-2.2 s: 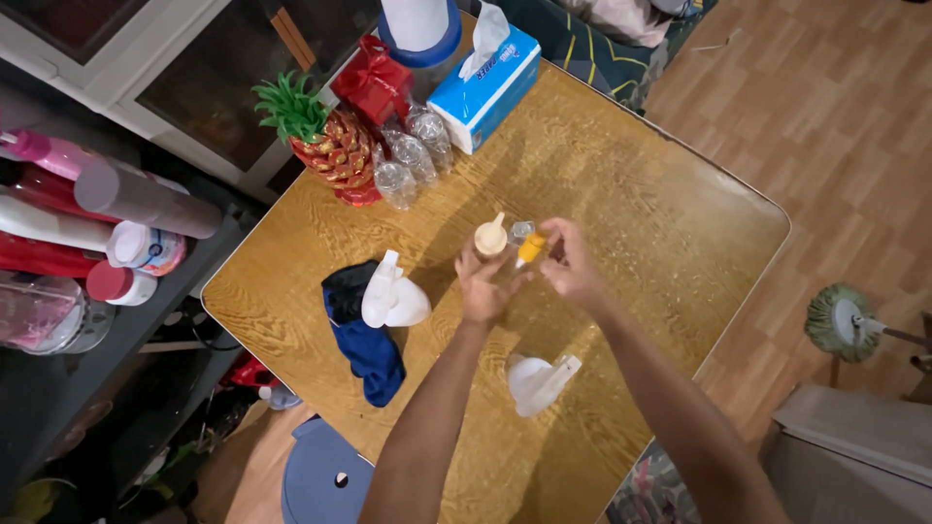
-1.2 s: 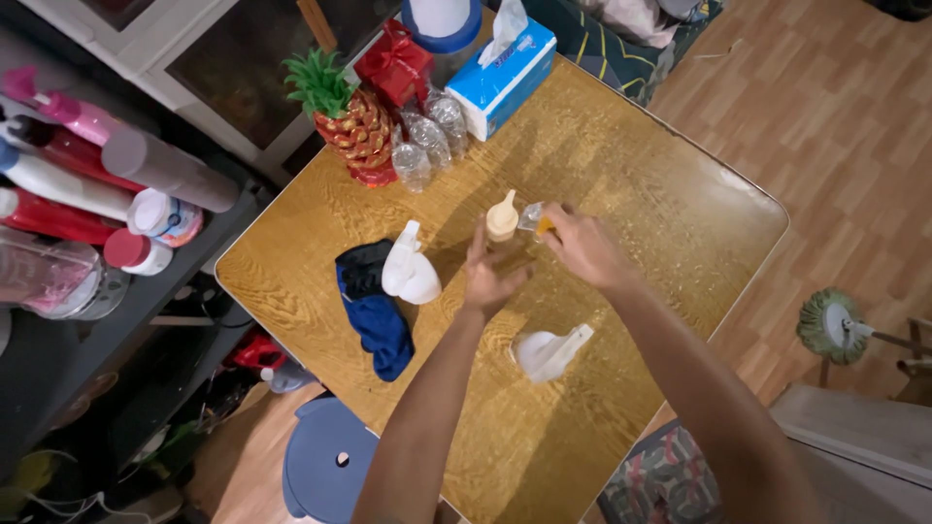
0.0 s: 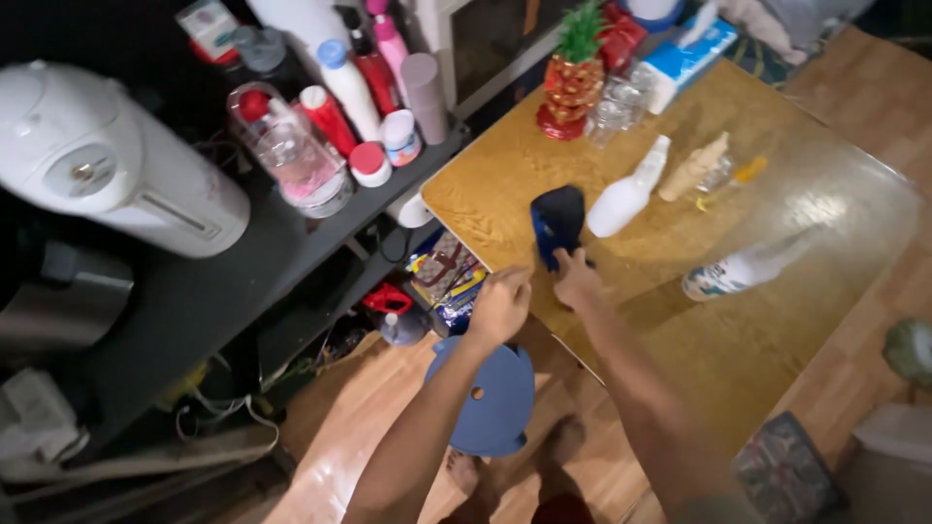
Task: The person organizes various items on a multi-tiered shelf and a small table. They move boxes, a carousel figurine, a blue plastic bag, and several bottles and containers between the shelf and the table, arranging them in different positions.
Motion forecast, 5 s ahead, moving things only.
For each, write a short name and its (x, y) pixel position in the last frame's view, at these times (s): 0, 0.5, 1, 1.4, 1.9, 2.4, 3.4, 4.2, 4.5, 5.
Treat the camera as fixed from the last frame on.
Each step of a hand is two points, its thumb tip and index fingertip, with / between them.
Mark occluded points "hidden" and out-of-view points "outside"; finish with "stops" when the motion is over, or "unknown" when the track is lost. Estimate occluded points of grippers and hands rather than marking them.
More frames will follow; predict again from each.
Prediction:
blue and black cloth: (558, 226) (672, 324) (755, 339) (755, 339) (755, 339) hidden hidden hidden hidden hidden
plain white spray bottle: (623, 196) (611, 183) (633, 193) (670, 217) (684, 215) stops
pet deodorizer spray bottle with teal label: (740, 271) (740, 271) (738, 233) (739, 236) (626, 184) outside outside outside outside outside
left hand: (524, 279)/(527, 268) (609, 230)/(580, 185) (653, 203)/(634, 185) (678, 240)/(662, 193) (589, 233)/(591, 202) (173, 403)/(35, 366) outside outside outside (15, 401)/outside
right hand: (554, 270)/(557, 248) (682, 339)/(683, 332) (703, 252)/(759, 232) (702, 245)/(742, 231) (618, 211)/(635, 148) (96, 369)/(107, 272) outside outside outside outside

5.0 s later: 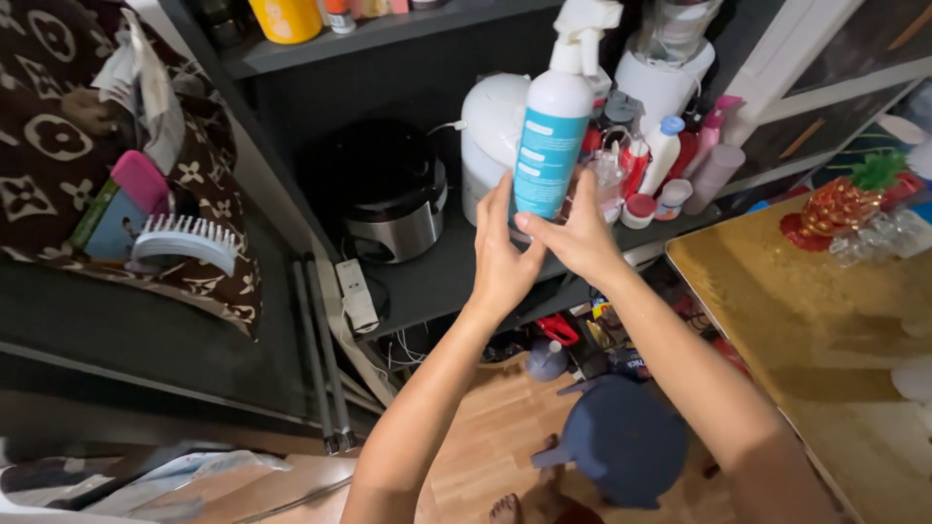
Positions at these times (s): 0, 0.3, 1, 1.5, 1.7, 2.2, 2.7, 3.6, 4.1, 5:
pet deodorizer spray bottle with teal label: (553, 137) (512, 141) (527, 161) (575, 135) (599, 121) (636, 8) outside outside outside outside
left hand: (541, 230)/(505, 170) (519, 230)/(468, 176) (475, 183)/(503, 177) (530, 139)/(557, 144) (556, 113)/(582, 117) outside unknown
right hand: (523, 217)/(555, 166) (497, 222)/(519, 166) (493, 222)/(509, 160) (553, 182)/(591, 127) (581, 149)/(618, 96) outside unknown

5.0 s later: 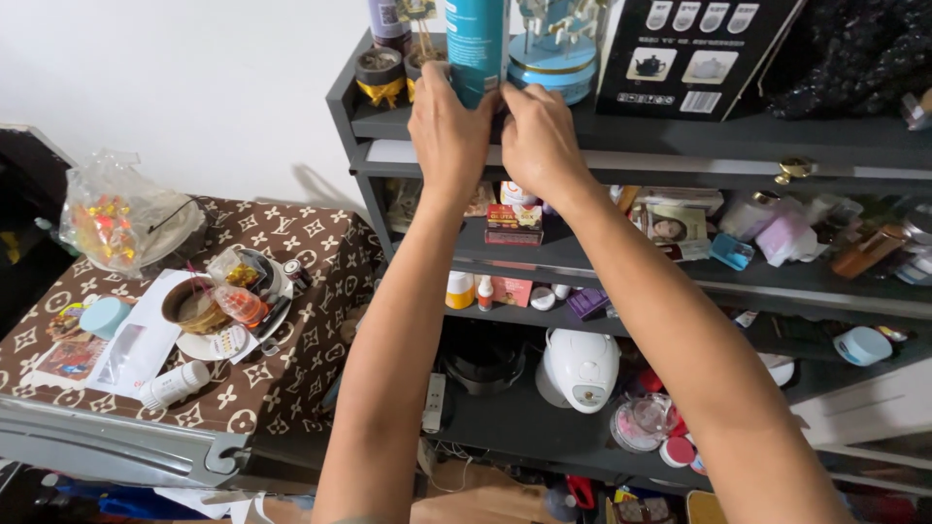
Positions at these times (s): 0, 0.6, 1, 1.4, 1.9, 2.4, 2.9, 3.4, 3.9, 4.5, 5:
pet deodorizer spray bottle with teal label: (476, 41) (449, 61) (449, 61) (449, 61) hidden hidden hidden hidden hidden hidden hidden
green spray bottle with black cap: (682, 331) (682, 331) (682, 331) (682, 331) (682, 331) (682, 331) (682, 331) (682, 331) (682, 331) (682, 331) (717, 308)
left hand: (496, 91)/(450, 73) (573, 176)/(556, 136) (704, 304)/(720, 256) (727, 390)/(740, 352) (589, 467)/(592, 439) (564, 501)/(571, 464) outside outside (540, 511)/(537, 467) (555, 408)/(560, 378) (595, 396)/(600, 370)
right hand: (517, 120)/(502, 86) (602, 174)/(592, 156) (742, 268)/(738, 254) (754, 369)/(754, 359) (594, 448)/(596, 437) (566, 483)/(575, 465) outside outside (538, 487)/(545, 464) (654, 357)/(666, 353) (702, 308)/(734, 310)

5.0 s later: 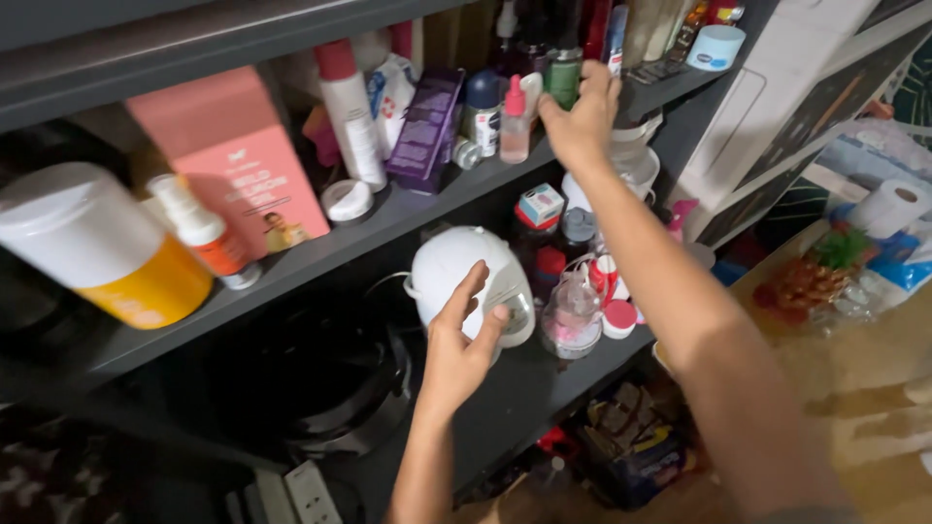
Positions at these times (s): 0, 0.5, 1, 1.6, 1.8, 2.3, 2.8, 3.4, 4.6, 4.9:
green spray bottle with black cap: (564, 73) (627, 59) (686, 112) (779, 211) (794, 264) (794, 319) hidden hidden hidden hidden
small clear spray bottle with blue cap: (616, 41) (616, 41) (616, 41) (616, 41) (616, 41) (616, 41) (616, 41) (657, 56) (627, 183) (677, 185)
tall red bottle: (596, 29) (596, 29) (596, 29) (596, 29) (596, 29) (596, 29) (596, 29) (596, 29) (668, 56) (654, 124)
left hand: (504, 306)/(483, 262) (584, 277)/(565, 240) (633, 212)/(596, 174) (709, 271)/(694, 240) (735, 294)/(724, 269) (766, 338)/(753, 318) (761, 303)/(744, 284) (663, 247)/(647, 222) (640, 197)/(622, 197) (675, 203)/(672, 193)
right hand: (545, 97)/(583, 66) (570, 93)/(597, 73) (638, 169)/(657, 121) (730, 224)/(744, 214) (753, 275)/(770, 266) (762, 320)/(779, 316) (822, 278)/(869, 269) (636, 80)/(657, 54) (655, 44)/(672, 36) (653, 116)/(651, 111)

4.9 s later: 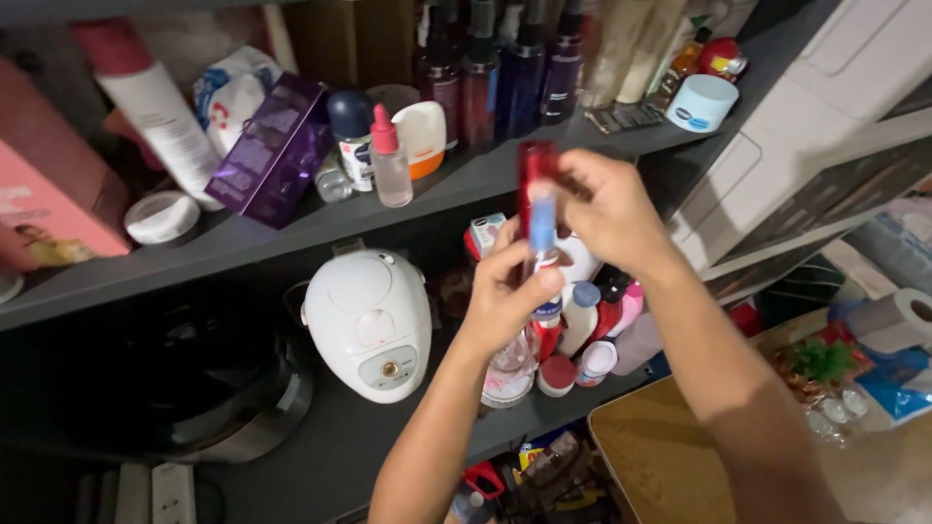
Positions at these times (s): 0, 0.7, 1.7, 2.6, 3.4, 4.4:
small clear spray bottle with blue cap: (543, 265) (523, 298) (705, 443) (703, 463) (709, 457) hidden
tall red bottle: (536, 182) (527, 223) (695, 410) (694, 435) (701, 432) hidden
dark purple spray bottle: (561, 73) (574, 84) (721, 454) (699, 460) stops
left hand: (552, 279)/(561, 262) (532, 296)/(533, 296) (709, 461)/(692, 450) (699, 468)/(705, 448) (691, 463)/(681, 449) (685, 347)/(680, 293)
right hand: (553, 166)/(554, 160) (591, 31)/(615, 38) (743, 448)/(760, 448) (700, 463)/(707, 459) (695, 458)/(709, 446) (733, 254)/(737, 240)

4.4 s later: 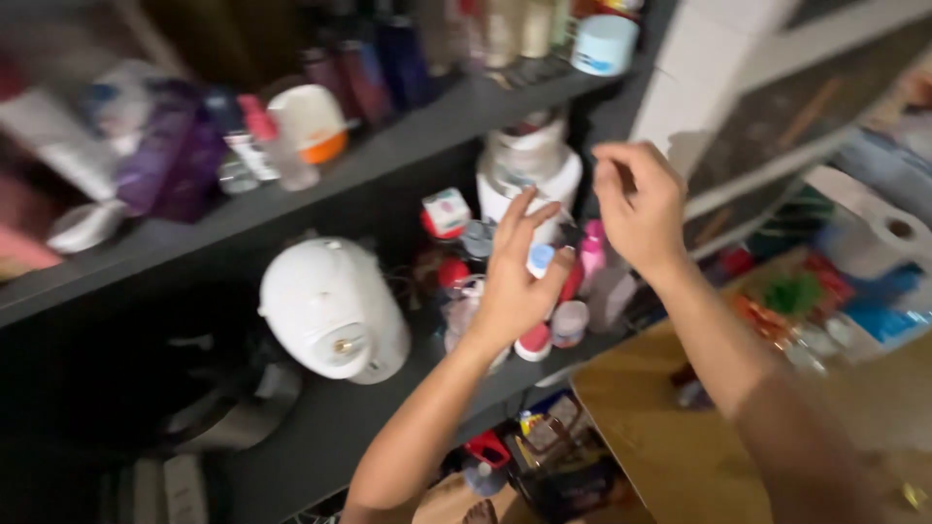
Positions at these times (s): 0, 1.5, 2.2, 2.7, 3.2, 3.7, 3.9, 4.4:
dark blue spray bottle: (403, 61) (364, 175) (628, 337) (631, 392) (659, 394) stops
maroon spray bottle: (366, 79) (394, 73) (694, 366) (680, 438) (688, 426) stops
left hand: (567, 258)/(555, 207) (380, 191)/(386, 188) (639, 363)/(626, 337) (638, 407)/(632, 376) (635, 383)/(629, 344) (482, 184)/(445, 116) (435, 175)/(400, 116) (413, 130)/(390, 127)
right hand: (603, 164)/(601, 150) (383, 57)/(417, 32) (693, 363)/(706, 343) (666, 429)/(690, 430) (703, 393)/(735, 394) (454, 80)/(461, 48) (388, 33)/outside (389, 41)/(419, 20)

